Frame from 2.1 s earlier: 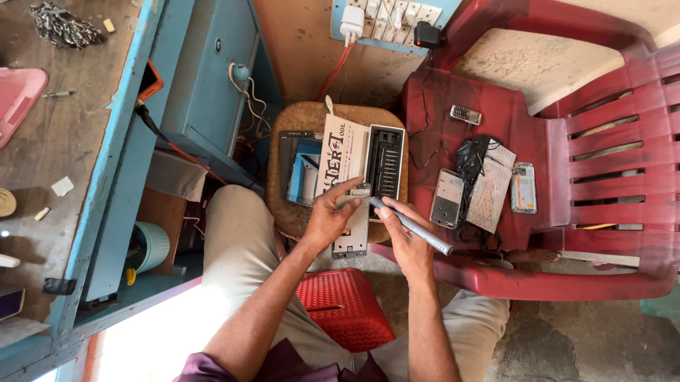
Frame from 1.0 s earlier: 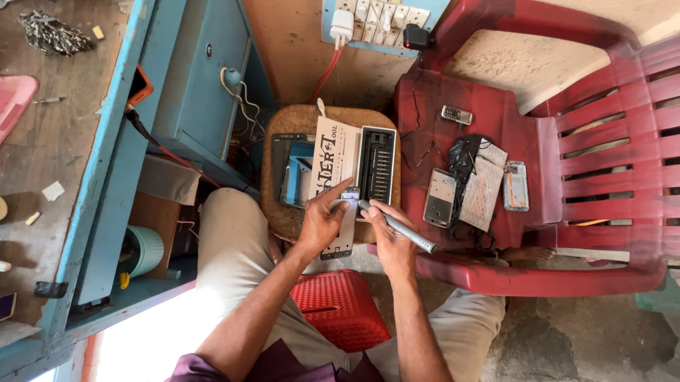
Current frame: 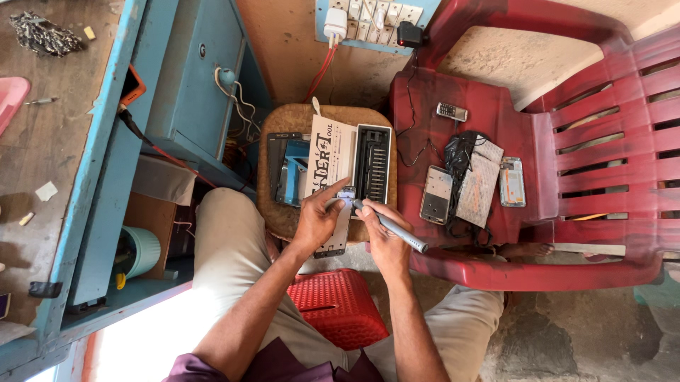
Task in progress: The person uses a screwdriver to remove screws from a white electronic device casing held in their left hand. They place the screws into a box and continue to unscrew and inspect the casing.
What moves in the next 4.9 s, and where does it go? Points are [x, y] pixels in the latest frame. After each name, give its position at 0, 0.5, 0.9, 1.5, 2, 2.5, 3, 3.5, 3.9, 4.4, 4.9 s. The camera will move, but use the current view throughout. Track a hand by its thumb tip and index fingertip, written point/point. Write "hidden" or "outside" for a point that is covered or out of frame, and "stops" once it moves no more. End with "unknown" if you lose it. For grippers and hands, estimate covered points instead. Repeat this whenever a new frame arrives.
grey electric screwdriver: [390, 225] [386, 229] [383, 234] [378, 235] [388, 230] [394, 211] [385, 216] [390, 222] [389, 199] [397, 212] [411, 229]
right hand: [365, 210]/[365, 201] [361, 212]/[362, 202] [358, 214]/[360, 205] [354, 216]/[356, 206] [361, 214]/[362, 205] [368, 203]/[366, 197] [359, 206]/[359, 200] [366, 208]/[364, 201] [363, 194]/[361, 190] [372, 200]/[367, 195] [394, 213]/[390, 202]

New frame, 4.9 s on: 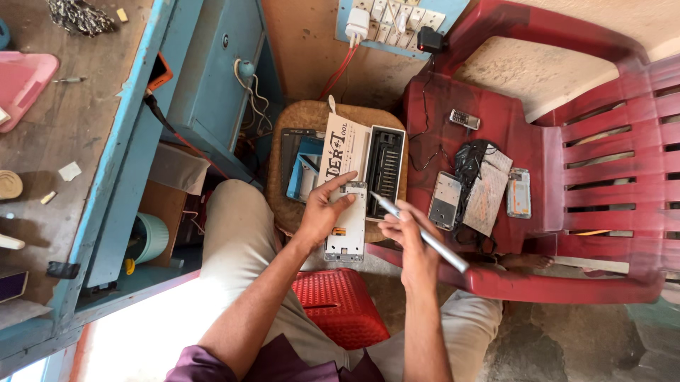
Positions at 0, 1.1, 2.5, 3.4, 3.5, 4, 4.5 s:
grey electric screwdriver: [421, 231] [411, 243] [393, 244] [402, 246] stops
right hand: [405, 214]/[400, 204] [396, 225]/[396, 212] [376, 228]/[381, 211] [387, 228]/[389, 213] stops

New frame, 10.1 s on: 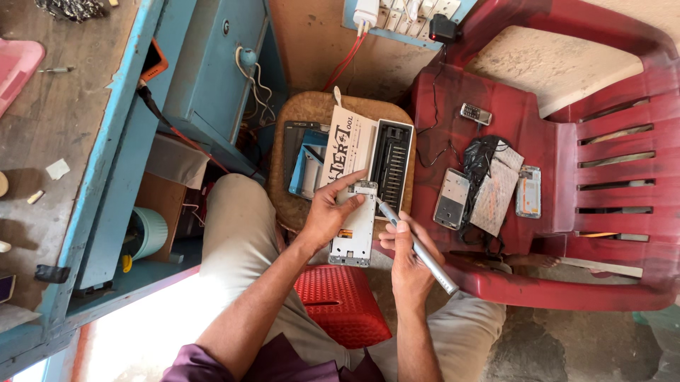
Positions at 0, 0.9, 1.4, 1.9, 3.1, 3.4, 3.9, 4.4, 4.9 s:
grey electric screwdriver: [415, 245] [424, 241] [423, 224] [436, 245] [428, 237] [439, 239] [415, 228] [442, 238] [447, 237]
white phone casing: [354, 224] [355, 229] [351, 248] [358, 252] [352, 250] [349, 243] [379, 243] [404, 242] [408, 241]
left hand: [365, 198]/[367, 172] [369, 207]/[376, 201] [360, 224]/[362, 223] [370, 229]/[372, 228] [366, 228]/[369, 224] [362, 219]/[367, 215] [382, 243]/[373, 213] outside outside
right hand: [402, 225]/[401, 213] [409, 223]/[401, 216] [410, 213]/[400, 220] [427, 231]/[415, 234] [407, 230]/[402, 225] [429, 227]/[417, 224] [398, 238]/[393, 230] [423, 239]/[418, 232] [427, 237]/[422, 228]

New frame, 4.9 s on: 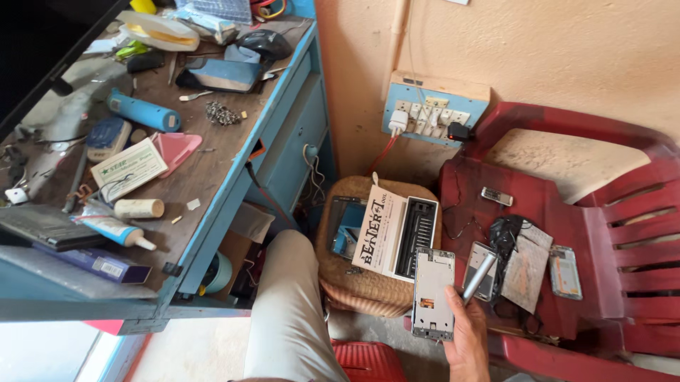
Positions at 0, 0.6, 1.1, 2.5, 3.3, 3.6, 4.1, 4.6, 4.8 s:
grey electric screwdriver: [469, 292] [473, 289] [477, 290] [451, 286] [482, 306] [474, 302] [469, 301] [455, 299] [458, 299]
white phone casing: [433, 294] [439, 290] [443, 290] [418, 288] [394, 272] [391, 272] [393, 276] [396, 285] [396, 284]
left hand: [365, 342]/[360, 300] [264, 359]/[244, 340] outside [356, 269]/[352, 278] [390, 255]/[411, 260] [377, 244]/[410, 257] [397, 262]/[389, 235] [404, 275]/[408, 277] [404, 275]/[406, 279]
right hand: [450, 289]/[446, 283] [457, 288]/[451, 280] [459, 288]/[456, 277] [433, 288]/[430, 282] [482, 299]/[458, 293] [465, 291]/[452, 286] [450, 290]/[449, 283] [438, 289]/[435, 286] [441, 288]/[437, 286]

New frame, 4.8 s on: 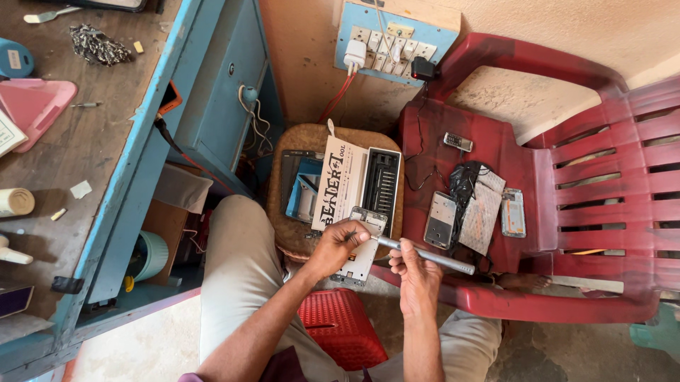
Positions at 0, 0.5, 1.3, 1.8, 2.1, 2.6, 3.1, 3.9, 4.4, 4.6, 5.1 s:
grey electric screwdriver: [424, 255] [438, 258] [432, 251] [412, 226] [406, 230] [409, 230] [418, 233] [413, 237] stops
white phone casing: [359, 245] [351, 239] [340, 225] [331, 219] [332, 220] [335, 222] [337, 222] [341, 224] stops
left hand: [368, 234]/[369, 238] [360, 230]/[363, 232] [346, 216]/[348, 207] [334, 204]/[328, 192] [336, 205]/[329, 192] [339, 207]/[333, 195] [340, 207]/[335, 195] [346, 212]/[332, 176] [348, 212]/[335, 177] stops
right hand: [407, 245]/[402, 243] [429, 244]/[420, 245] [413, 242]/[414, 237] [399, 227]/[400, 221] [394, 229]/[395, 224] [401, 231]/[402, 224] [408, 236]/[407, 227] [398, 235]/[396, 229] stops

